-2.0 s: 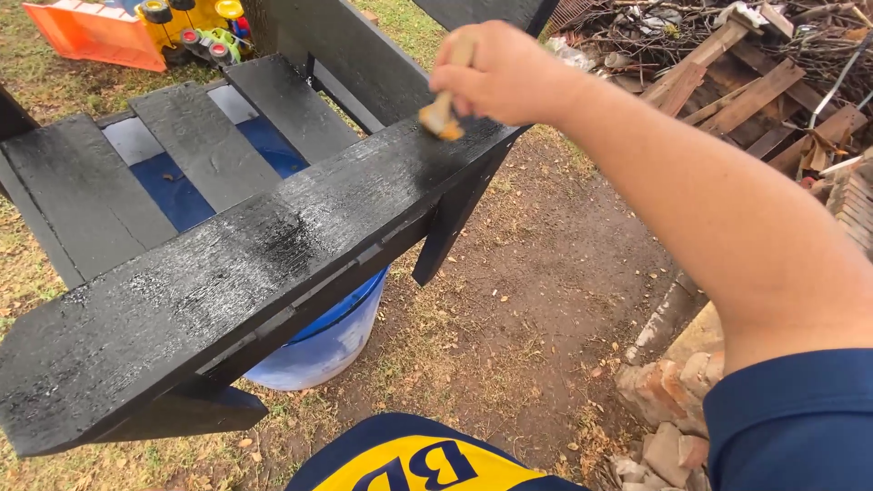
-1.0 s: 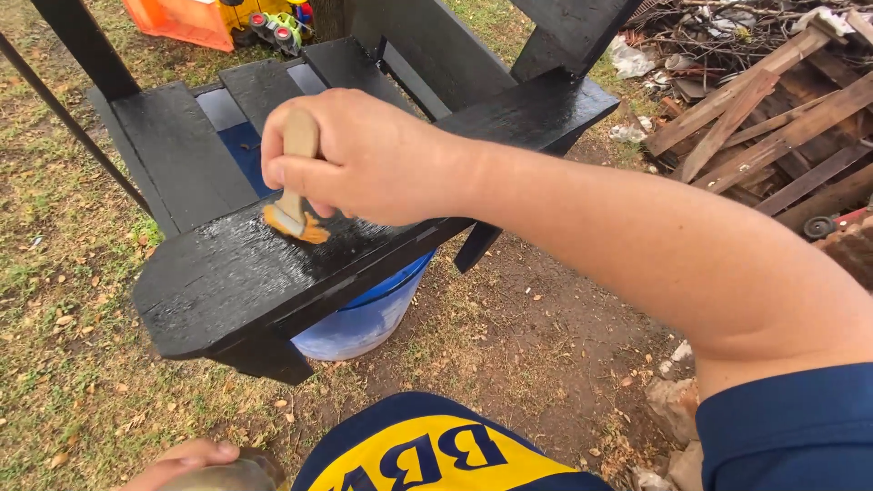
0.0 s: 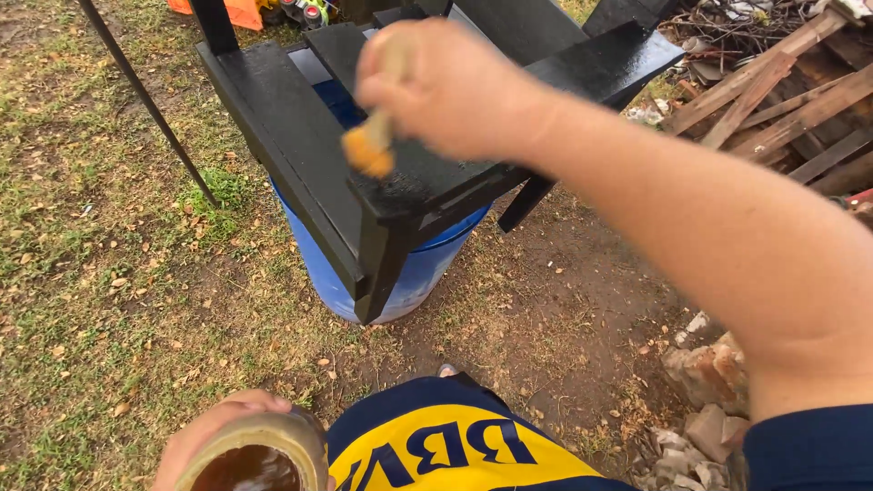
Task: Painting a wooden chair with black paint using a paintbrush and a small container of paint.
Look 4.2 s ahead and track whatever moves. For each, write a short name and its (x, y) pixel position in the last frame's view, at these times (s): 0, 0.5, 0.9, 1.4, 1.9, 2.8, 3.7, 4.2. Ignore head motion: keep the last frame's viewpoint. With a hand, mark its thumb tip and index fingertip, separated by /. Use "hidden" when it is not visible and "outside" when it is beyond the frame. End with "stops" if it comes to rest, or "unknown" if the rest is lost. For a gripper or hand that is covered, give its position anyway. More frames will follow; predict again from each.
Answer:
wooden paintbrush with orange bristles: (382, 112) (418, 113) (366, 149) (528, 105) (427, 169) (588, 112) (551, 188) (518, 210)
small jar of brown paint: (254, 458) outside outside outside (201, 482) (199, 462) (233, 435) (222, 440)
left hand: (273, 490)/(273, 408) outside/(243, 427) outside/(227, 433) outside/(212, 432) outside/(220, 423) outside/(215, 418) (219, 451)/(235, 404) (206, 453)/(222, 409)
right hand: (379, 90)/(382, 107) (400, 103)/(414, 123) (350, 137)/(364, 155) (519, 89)/(525, 110) (419, 147)/(426, 177) (588, 104)/(578, 118) (549, 209)/(535, 205) (517, 235)/(501, 230)

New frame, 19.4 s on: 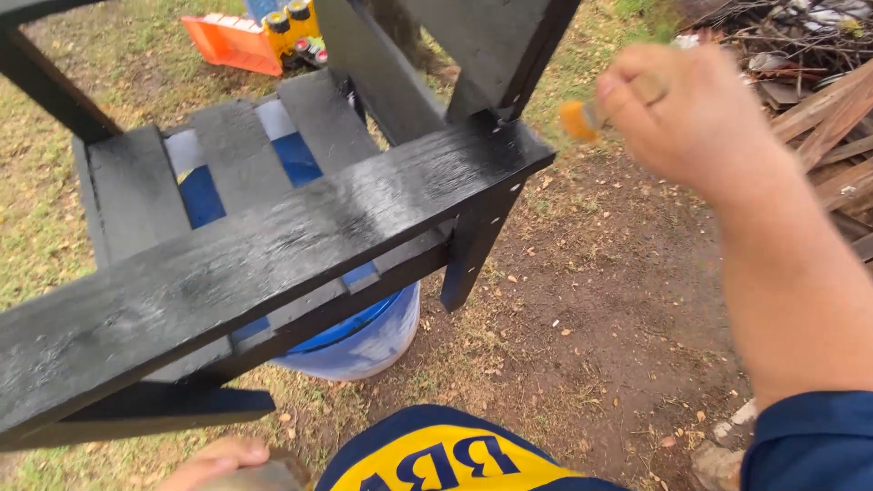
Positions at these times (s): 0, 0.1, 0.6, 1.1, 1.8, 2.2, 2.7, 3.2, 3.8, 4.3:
wooden paintbrush with orange bristles: (614, 105) (594, 113) (414, 208) (126, 437) outside outside outside outside outside outside
small jar of brown paint: (256, 479) outside outside outside outside outside outside outside outside outside
left hand: outside/(238, 451) outside/(238, 460) outside outside outside outside outside outside outside outside
right hand: (596, 84)/(614, 123) (581, 89)/(597, 115) (396, 192)/(416, 220) (129, 451)/(139, 431) outside outside outside/(10, 280) outside outside outside

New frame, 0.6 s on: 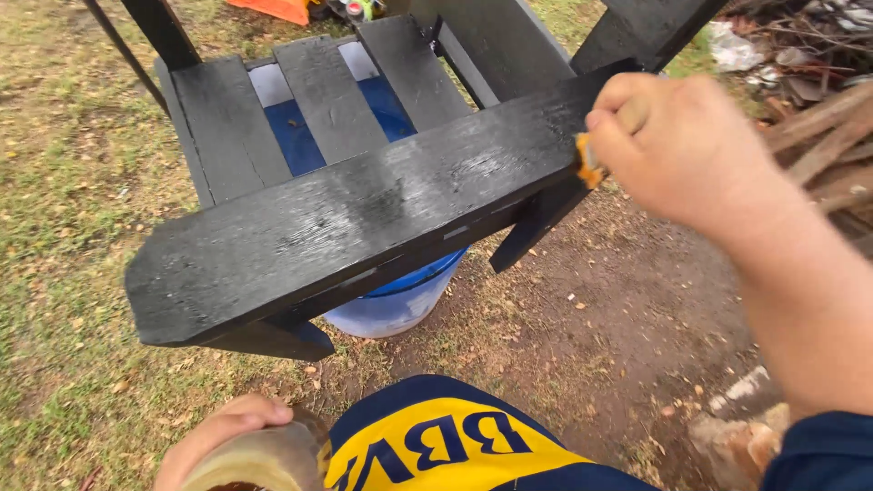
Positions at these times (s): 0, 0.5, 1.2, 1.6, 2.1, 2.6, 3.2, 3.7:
wooden paintbrush with orange bristles: (610, 139) (391, 316) (199, 301) (241, 198) (290, 153) (56, 207) outside (121, 353)
small jar of brown paint: (259, 461) outside outside outside outside outside outside outside
left hand: (245, 476)/(264, 418) outside/(108, 465) outside/(29, 478) outside outside outside outside outside
right hand: (599, 122)/(604, 153) (405, 326)/(403, 311) (184, 289)/(205, 332) (231, 189)/(247, 231) (274, 140)/(291, 164) (15, 198)/(74, 215) outside (103, 350)/(146, 366)

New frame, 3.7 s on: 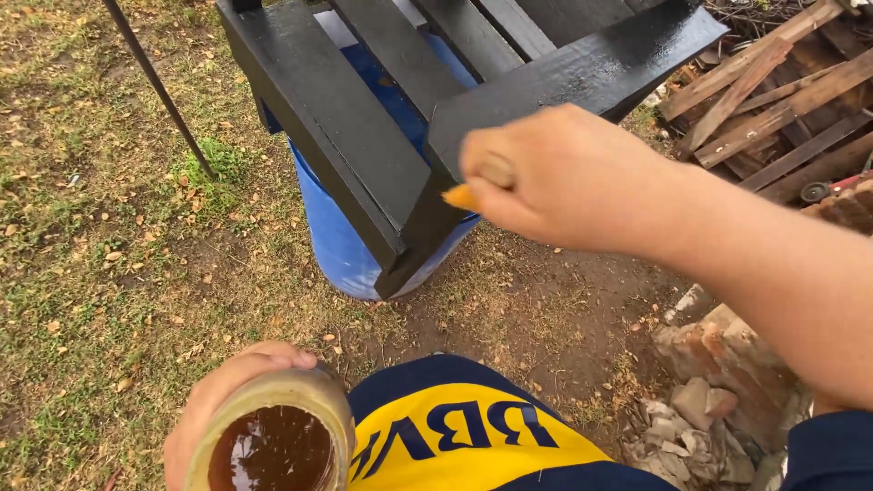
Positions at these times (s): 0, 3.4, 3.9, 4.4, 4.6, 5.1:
wooden paintbrush with orange bristles: (482, 181) (736, 43) (672, 108) (391, 391) (239, 371) (116, 51)
small jar of brown paint: (273, 439) hidden (557, 294) (245, 382) (198, 341) (185, 168)
right hand: (475, 177)/(496, 192) (751, 12)/(754, 34) unknown

